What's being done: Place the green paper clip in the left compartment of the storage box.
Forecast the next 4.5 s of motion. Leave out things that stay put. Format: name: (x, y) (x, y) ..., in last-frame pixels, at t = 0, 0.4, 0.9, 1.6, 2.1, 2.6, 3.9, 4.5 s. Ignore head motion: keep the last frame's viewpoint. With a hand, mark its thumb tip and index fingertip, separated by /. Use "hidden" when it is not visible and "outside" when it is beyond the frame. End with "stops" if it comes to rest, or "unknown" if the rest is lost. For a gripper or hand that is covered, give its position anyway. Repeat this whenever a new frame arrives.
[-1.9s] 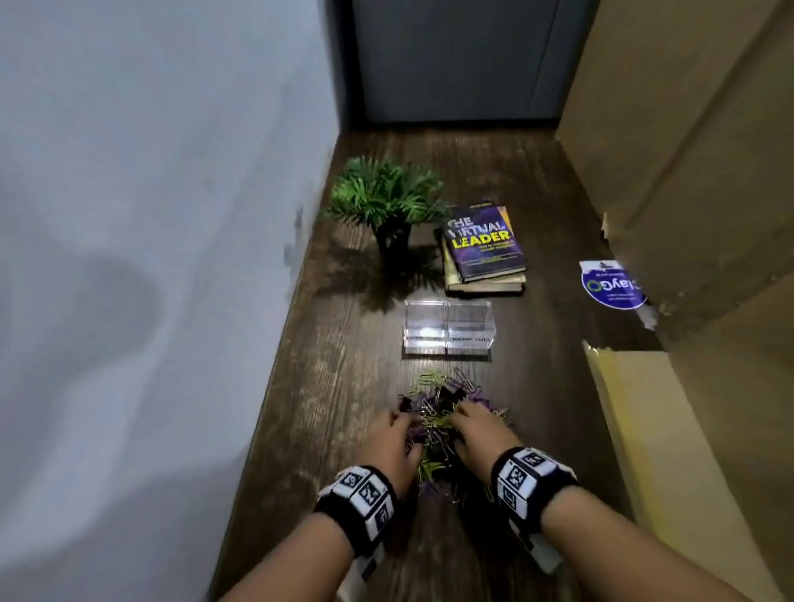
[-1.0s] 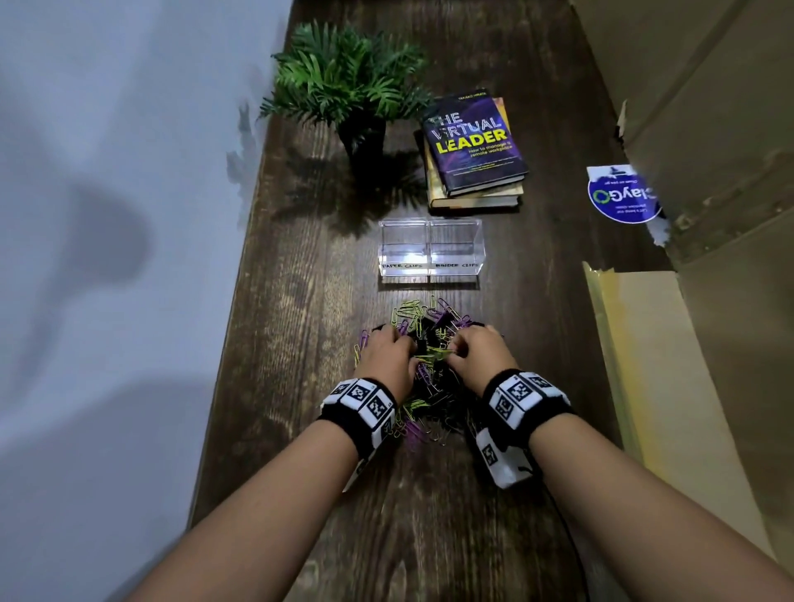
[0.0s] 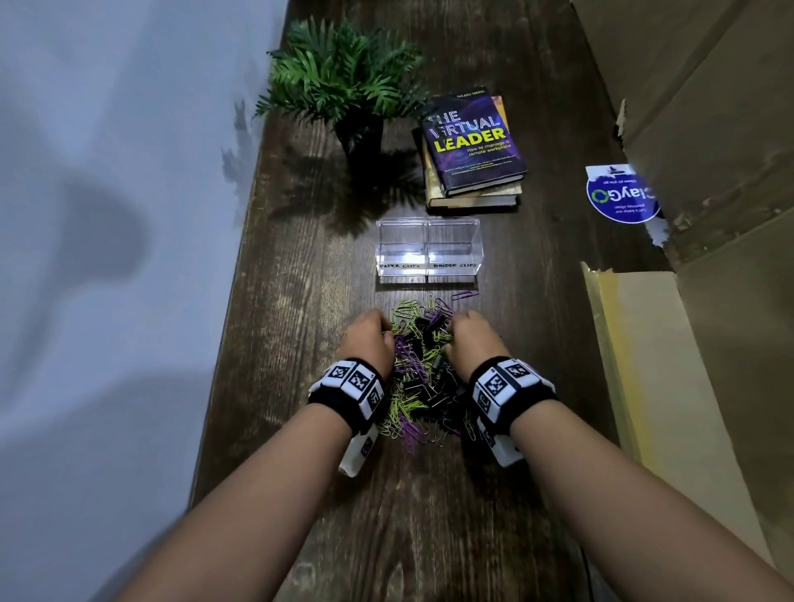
bunch of green paper clips: (406, 313) (406, 314) hidden hidden (399, 253) stops
left hand: (387, 328)/(389, 327) (402, 333)/(394, 321) (378, 286)/(377, 292) (407, 230)/(400, 232) (404, 280)/(400, 278) (414, 323)/(412, 303) (374, 282)/(380, 305) (412, 337)/(399, 329)
right hand: (445, 346)/(451, 324) (455, 332)/(453, 331) (420, 237)/(417, 237) (490, 248)/(479, 246) (458, 301)/(456, 295) (462, 313)/(458, 298) (463, 329)/(464, 327) (438, 323)/(446, 330)

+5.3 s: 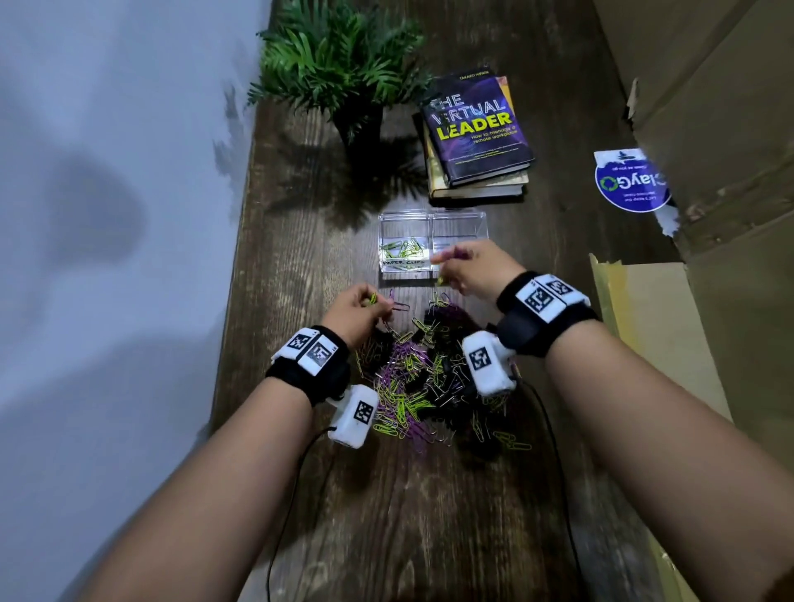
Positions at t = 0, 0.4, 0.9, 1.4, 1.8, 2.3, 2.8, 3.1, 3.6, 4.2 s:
green and purple paper clips: (375, 300) (358, 226) (401, 218) (407, 251) stops
bunch of purple paper clips: hidden hidden hidden hidden hidden hidden (474, 308) (497, 301) (487, 315) (502, 305)
left hand: (390, 303)/(385, 305) (378, 225)/(371, 229) (409, 219)/(400, 219) (404, 253)/(402, 244) (429, 336)/(424, 321) (405, 347)/(404, 341) (424, 332)/(408, 319) (431, 338)/(425, 317) (444, 332)/(438, 324) (416, 317)/(423, 319)
right hand: (445, 266)/(434, 267) (400, 232)/(393, 231) (466, 232)/(449, 227) (448, 321)/(430, 311) (488, 313)/(484, 307) (450, 311)/(451, 306) (473, 313)/(476, 308) (497, 296)/(487, 295) (482, 328)/(485, 325) (495, 318)/(487, 305)

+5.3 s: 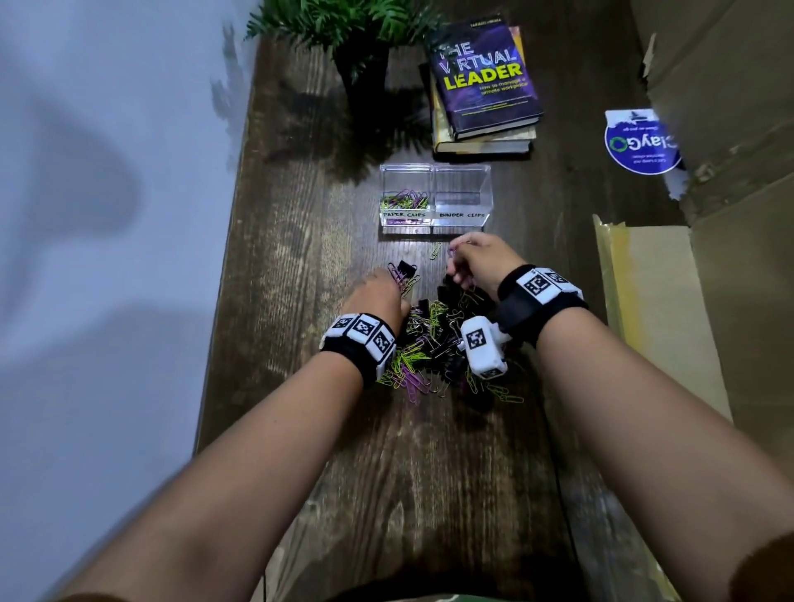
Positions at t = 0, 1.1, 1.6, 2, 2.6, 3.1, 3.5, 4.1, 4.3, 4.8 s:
black binder clip: hidden hidden (358, 309) (358, 309) (358, 309) (358, 309) (358, 309) (358, 309) (358, 309) (355, 288)
bunch of purple paper clips: (454, 257) hidden (422, 284) (429, 277) (438, 266) (452, 193) (398, 196) (403, 200) stops
left hand: (404, 299)/(382, 281) (341, 286)/(359, 292) (374, 319)/(367, 327) (377, 344)/(382, 328) (373, 230)/(369, 239) (399, 192)/(401, 188) (356, 215)/(359, 208) (362, 323)/(356, 314) (354, 322)/(350, 315) (378, 281)/(377, 276)
right hand: (461, 252)/(450, 253) (439, 258)/(453, 250) (414, 267)/(408, 274) (386, 304)/(404, 303) (420, 285)/(427, 287) (452, 196)/(463, 196) (412, 187)/(418, 186) (404, 279)/(393, 263) (410, 281)/(410, 269) (431, 270)/(431, 254)

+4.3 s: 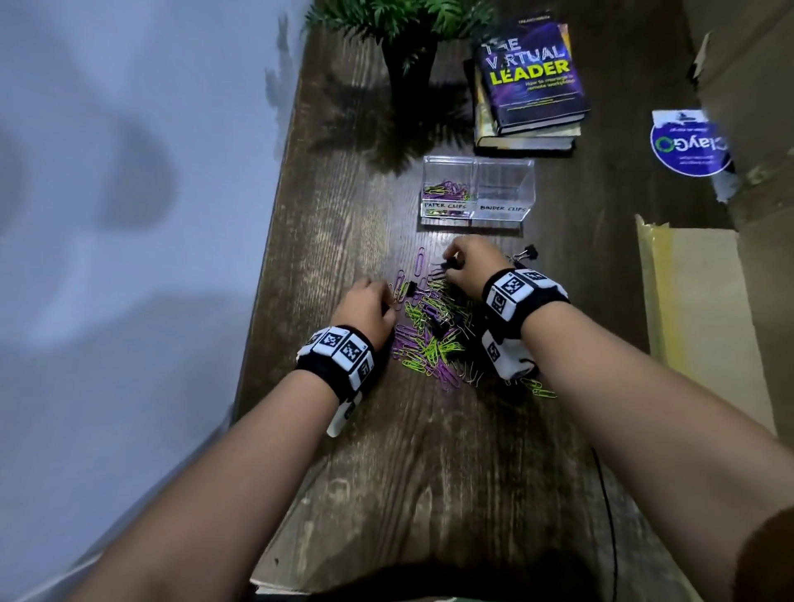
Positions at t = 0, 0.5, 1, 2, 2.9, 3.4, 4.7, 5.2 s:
black binder clip: (411, 289) (402, 272) (395, 258) stops
left hand: (391, 308)/(388, 302) (417, 270)/(415, 265) (400, 265)/(388, 254) (416, 287)/(400, 277) (358, 294)/(363, 300) (372, 316)/(366, 309) (388, 318)/(376, 314) (395, 323)/(388, 311)
right hand: (448, 272)/(448, 260) (470, 261)/(470, 245) (450, 278)/(452, 273) (430, 291)/(445, 275) (420, 277)/(423, 279) (419, 285)/(426, 290) (415, 261)/(429, 266) (444, 168)/(445, 159)

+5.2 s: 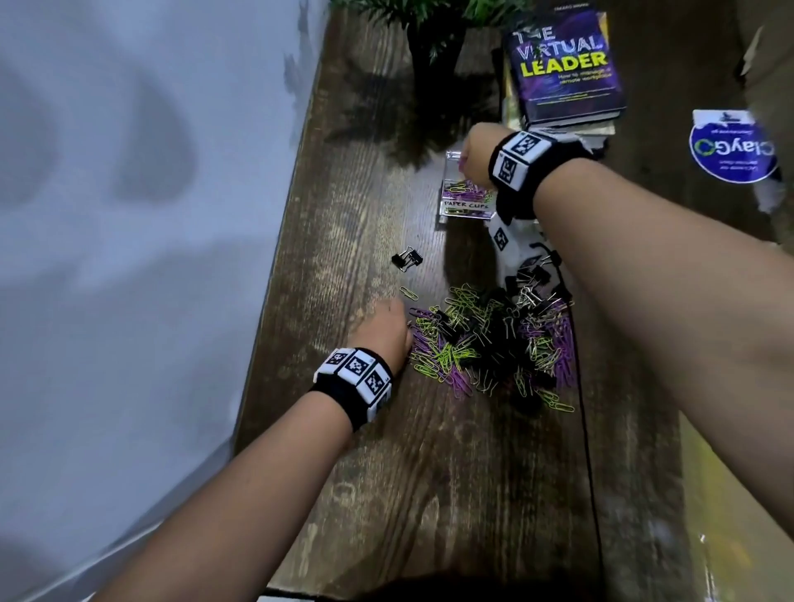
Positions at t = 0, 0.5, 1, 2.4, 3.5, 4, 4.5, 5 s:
left hand: (408, 325)/(401, 313) (433, 165)/(435, 167) (483, 172)/(494, 156) (415, 315)/(412, 313) (379, 310)/(377, 309) (414, 362)/(415, 336) (420, 355)/(412, 338) (410, 329)/(404, 336)
right hand: (467, 165)/(468, 155) (481, 166)/(463, 154) (464, 294)/(464, 282) (478, 286)/(471, 271) (466, 289)/(453, 279) (447, 316)/(438, 334) (440, 377)/(462, 354) (455, 356)/(465, 356)

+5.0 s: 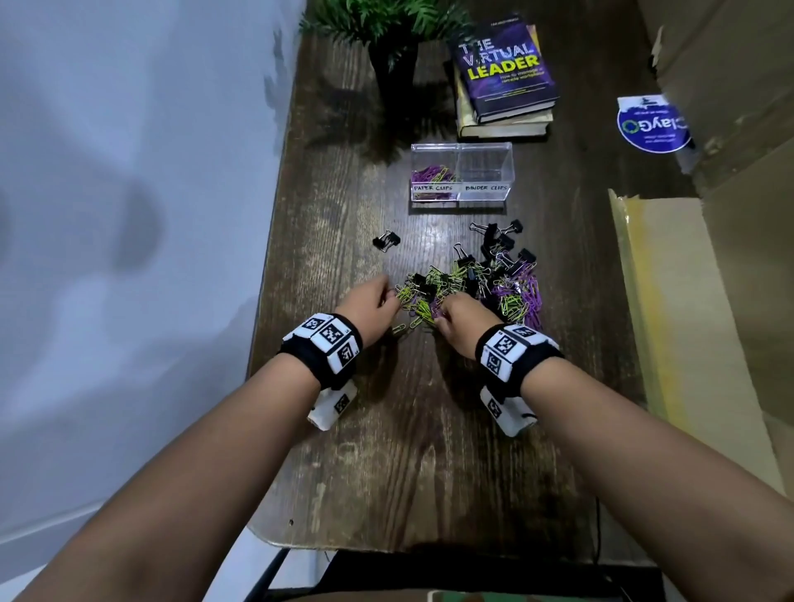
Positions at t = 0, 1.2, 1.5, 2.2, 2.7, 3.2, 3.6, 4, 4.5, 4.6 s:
green paper clip: hidden hidden hidden hidden hidden (459, 297) (473, 316) (438, 322) (440, 303) (453, 308)
left hand: (394, 294)/(389, 300) (435, 162)/(434, 140) (373, 192)/(377, 182) (385, 325)/(365, 308) (376, 314)/(372, 310) (378, 292)/(382, 301) (409, 328)/(404, 320) (390, 322)/(387, 317) (385, 319)/(373, 322) (396, 324)/(376, 322)
right hand: (436, 317)/(446, 318) (463, 153)/(468, 162) (441, 163)/(446, 168) (424, 291)/(429, 295) (434, 305)/(437, 306) (463, 307)/(457, 296) (458, 287)/(464, 305) (431, 331)/(436, 320) (440, 306)/(445, 317) (453, 303)/(449, 301)

